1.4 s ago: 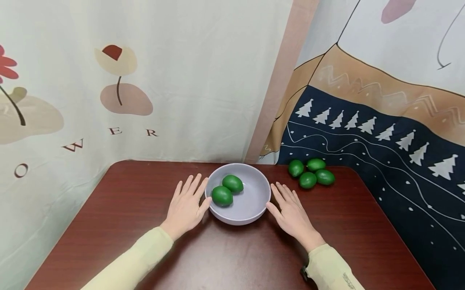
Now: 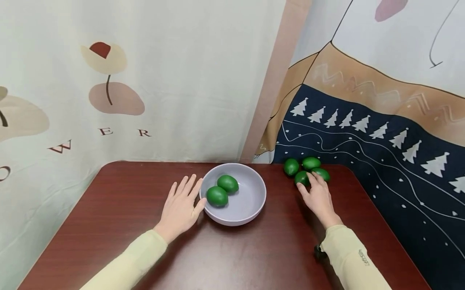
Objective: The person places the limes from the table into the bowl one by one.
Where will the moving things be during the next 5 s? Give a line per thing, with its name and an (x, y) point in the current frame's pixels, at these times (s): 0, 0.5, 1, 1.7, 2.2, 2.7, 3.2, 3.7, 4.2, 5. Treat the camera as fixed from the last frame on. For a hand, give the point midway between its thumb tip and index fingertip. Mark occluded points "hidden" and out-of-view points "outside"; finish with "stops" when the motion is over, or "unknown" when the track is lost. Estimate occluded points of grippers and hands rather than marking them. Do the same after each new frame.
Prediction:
green lime: (302, 179) (302, 179) (302, 179) (302, 178) (301, 179) (301, 183) (300, 184) (292, 180) (286, 177) (272, 173)
right hand: (298, 179) (300, 176) (298, 175) (295, 176) (295, 177) (294, 181) (293, 181) (286, 179) (279, 175) (265, 172)

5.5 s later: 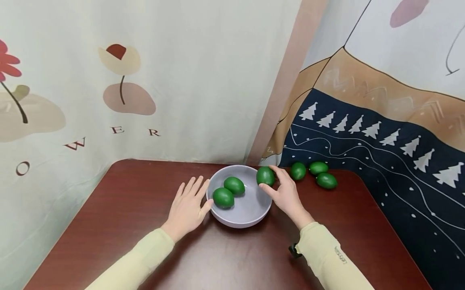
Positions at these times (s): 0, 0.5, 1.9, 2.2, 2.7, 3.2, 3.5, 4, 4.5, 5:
green lime: (266, 177) (258, 181) (251, 185) (250, 186) (249, 189) stops
right hand: (259, 175) (249, 180) (242, 183) (241, 184) (241, 188) (240, 189) (239, 191) (239, 189) (242, 184) (250, 183)

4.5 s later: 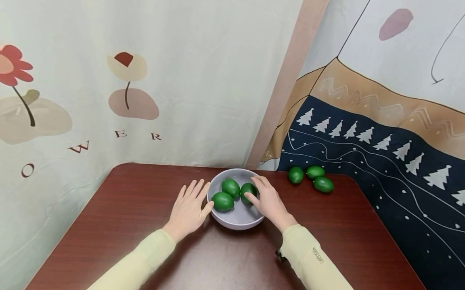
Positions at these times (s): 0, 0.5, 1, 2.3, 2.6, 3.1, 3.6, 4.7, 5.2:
right hand: (242, 187) (249, 185) (258, 183) (294, 182) (303, 181) (314, 180) (322, 183) stops

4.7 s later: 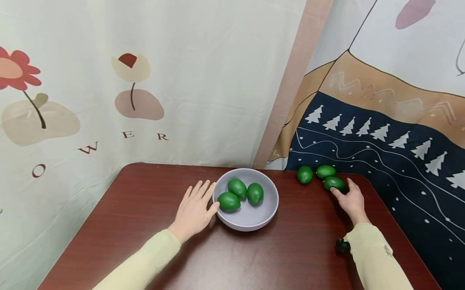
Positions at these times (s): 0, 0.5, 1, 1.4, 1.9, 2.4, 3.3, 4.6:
green lime: (333, 184) (334, 184) (334, 185) (334, 185) (333, 186) (326, 183) (312, 182) (290, 187)
right hand: (336, 184) (334, 185) (332, 186) (332, 188) (330, 188) (324, 184) (310, 183) (287, 188)

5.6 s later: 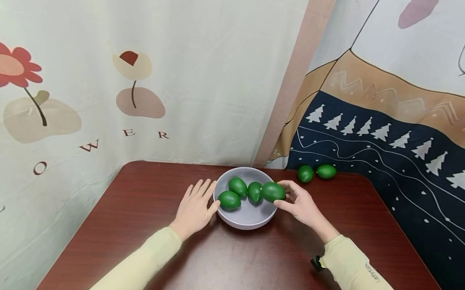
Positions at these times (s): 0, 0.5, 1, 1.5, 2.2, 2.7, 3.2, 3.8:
green lime: (273, 193) (263, 197) (253, 202) (249, 205) (246, 210) (243, 213) stops
right hand: (269, 194) (259, 198) (250, 202) (245, 205) (241, 211) (238, 213) stops

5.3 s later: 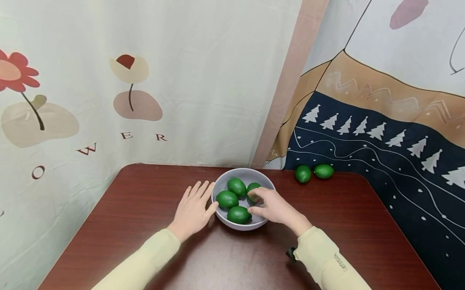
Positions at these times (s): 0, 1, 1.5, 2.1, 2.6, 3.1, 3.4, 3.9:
right hand: (242, 204) (266, 180) (281, 176) (294, 175) (300, 175) stops

